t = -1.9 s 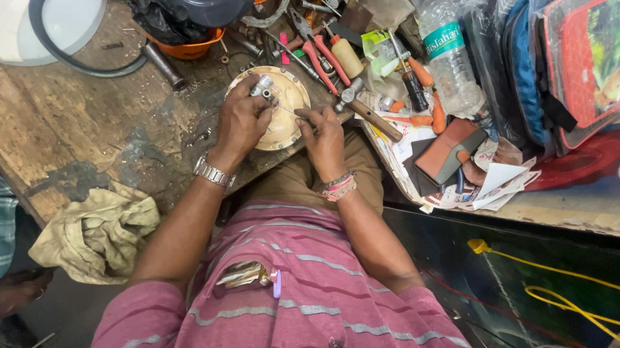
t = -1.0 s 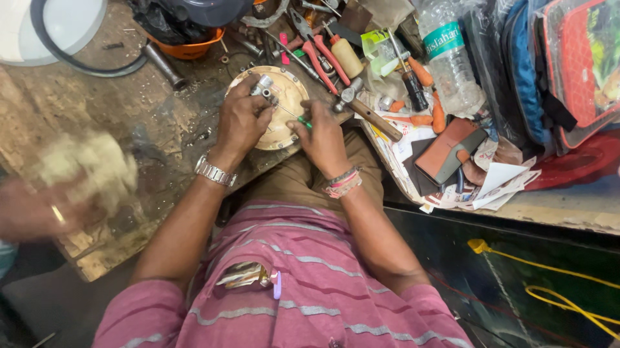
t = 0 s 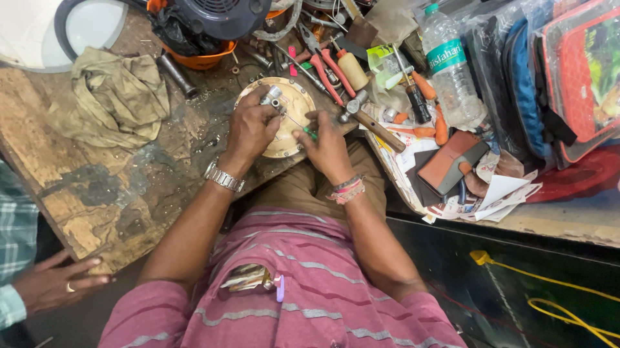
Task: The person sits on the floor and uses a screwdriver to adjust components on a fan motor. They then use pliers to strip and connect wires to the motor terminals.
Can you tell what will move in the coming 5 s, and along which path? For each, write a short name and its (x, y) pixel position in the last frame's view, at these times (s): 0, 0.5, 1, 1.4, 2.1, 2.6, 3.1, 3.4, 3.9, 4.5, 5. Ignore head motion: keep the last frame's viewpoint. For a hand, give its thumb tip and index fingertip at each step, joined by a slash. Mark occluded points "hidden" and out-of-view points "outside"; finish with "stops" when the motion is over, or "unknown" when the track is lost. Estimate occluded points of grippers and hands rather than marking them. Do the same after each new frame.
left hand: (279, 119)/(276, 113) (279, 120)/(277, 114) (277, 119)/(276, 114) (263, 118)/(263, 106) (275, 136)/(269, 133) (272, 127)/(270, 123) (273, 123)/(270, 124) (274, 123)/(272, 124) (275, 120)/(274, 117) stops
right hand: (296, 131)/(309, 118) (300, 129)/(304, 122) (303, 125)/(296, 128) (295, 139)/(301, 132) (284, 133)/(287, 132) (301, 134)/(301, 133) (301, 138)/(301, 136) (302, 136)/(301, 131) (296, 138)/(299, 125) (296, 134)/(297, 127) (295, 128)/(304, 126)

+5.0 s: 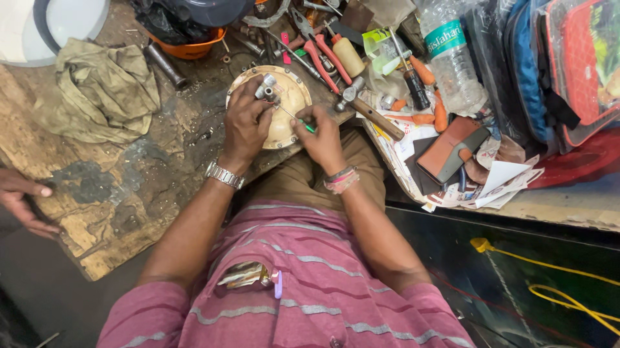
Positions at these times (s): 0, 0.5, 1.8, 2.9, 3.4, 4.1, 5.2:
small green-handled screwdriver: (302, 122) (300, 123) (291, 119) (281, 132) (305, 120) (309, 123) (301, 119)
left hand: (271, 109)/(269, 105) (272, 110)/(270, 105) (270, 111)/(269, 105) (260, 134)/(262, 123) (261, 116)/(260, 113) (265, 112)/(262, 113) (273, 106)/(270, 106)
right hand: (292, 118)/(301, 116) (293, 118)/(297, 117) (290, 120)/(291, 116) (268, 133)/(268, 126) (293, 120)/(294, 107) (296, 122)/(295, 110) (297, 125)/(298, 111)

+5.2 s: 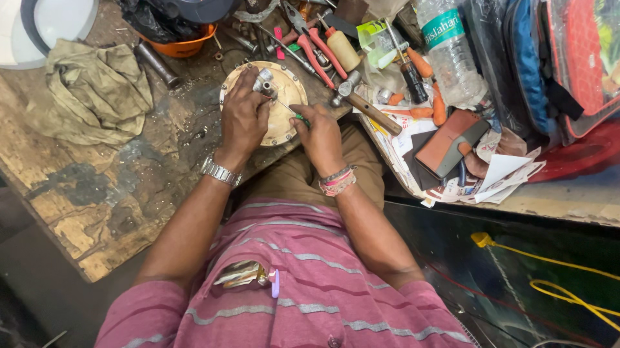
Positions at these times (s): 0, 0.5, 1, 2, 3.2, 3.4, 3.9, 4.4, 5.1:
small green-handled screwdriver: (295, 115) (291, 113) (293, 111) (324, 138) (301, 128) (283, 126) hidden hidden hidden
beige oil bottle with red nozzle: (342, 49) (342, 49) (342, 49) (342, 49) (342, 49) (342, 49) (342, 49) (342, 49) (342, 34)
left hand: (268, 103)/(264, 102) (269, 103)/(265, 100) (267, 101)/(265, 95) (268, 129)/(226, 101) (275, 118)/(287, 94) (275, 158)/(303, 104) (259, 121)/(261, 108) (275, 143)/(244, 117) (276, 142)/(250, 118)
right hand: (292, 121)/(293, 107) (290, 120)/(289, 104) (290, 117)/(292, 106) (323, 141)/(321, 138) (288, 129)/(292, 118) (277, 127)/(272, 111) (301, 125)/(302, 120) (319, 78)/(323, 61) (334, 65)/(332, 65)

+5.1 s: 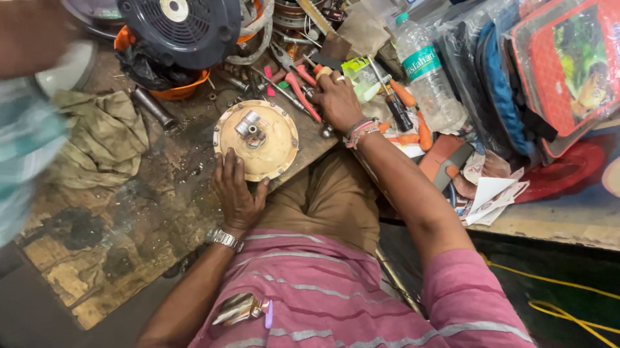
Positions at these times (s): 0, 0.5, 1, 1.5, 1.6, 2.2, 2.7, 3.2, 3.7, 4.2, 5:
roll of black electrical tape: hidden (315, 88) (285, 132) (294, 146) (293, 143) (275, 144) (274, 164) (234, 170) hidden hidden hidden
strip of black tape: hidden hidden hidden hidden hidden hidden (296, 154) (274, 172) (277, 180) hidden hidden
beige oil bottle with red nozzle: (327, 75) (330, 83) (334, 92) stops
left hand: (268, 179)/(242, 159) (266, 181)/(238, 160) (280, 145)/(275, 129) (283, 158)/(289, 151) (281, 155)/(287, 148) (285, 162)/(280, 151) (278, 181)/(268, 172) (249, 176)/(247, 168) (258, 182)/(254, 180) (276, 238)/(270, 229) (212, 176)/(206, 150)
right hand: (322, 103)/(319, 103) (324, 80)/(323, 90) (290, 126)/(282, 119) (297, 143)/(290, 126) (299, 146)/(294, 126) (294, 152)/(294, 135) (305, 154)/(309, 152) (298, 174)/(295, 174) (292, 183)/(289, 178) (277, 243)/(283, 226) (278, 184)/(294, 141)

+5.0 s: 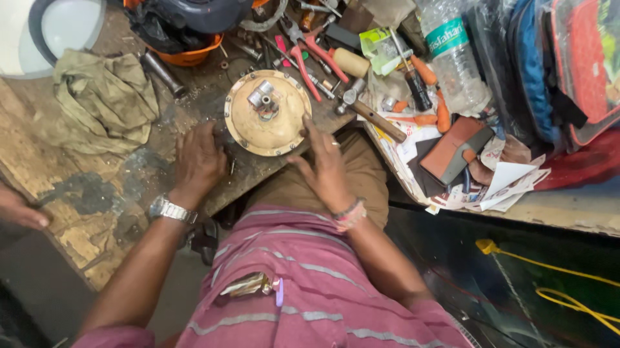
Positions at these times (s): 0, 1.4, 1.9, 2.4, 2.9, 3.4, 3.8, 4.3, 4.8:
strip of black tape: hidden (290, 109) (291, 112) (287, 116) (283, 119) (289, 114) (286, 118) (285, 120) (285, 124)
left hand: (221, 150)/(215, 122) (275, 130)/(275, 127) (277, 130)/(276, 127) (278, 131)/(277, 126) (277, 121)/(276, 117) stops
right hand: (288, 160)/(307, 115) (285, 123)/(286, 98) (285, 124)/(299, 95) (285, 131)/(285, 123) (294, 130)/(293, 115) (304, 127)/(307, 112) (293, 127)/(293, 120) (290, 128)/(290, 121) (297, 126)/(296, 113)

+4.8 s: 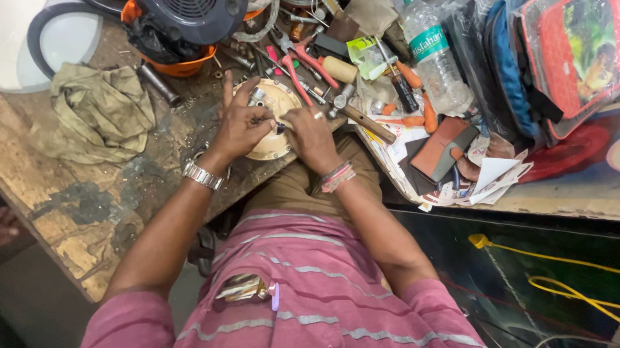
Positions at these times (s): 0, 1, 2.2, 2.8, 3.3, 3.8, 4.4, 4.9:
left hand: (272, 125)/(272, 122) (272, 130)/(271, 127) (274, 127)/(272, 125) (272, 127)/(271, 122) (271, 127)/(269, 123) (263, 139)/(267, 132) (260, 129)/(256, 128) (265, 124)/(260, 125)
right hand: (291, 129)/(290, 117) (285, 131)/(282, 133) (289, 129)/(290, 125) (290, 131)/(293, 123) (286, 132)/(283, 123) (275, 142)/(282, 138) (298, 128)/(297, 119) (280, 122)/(271, 104)

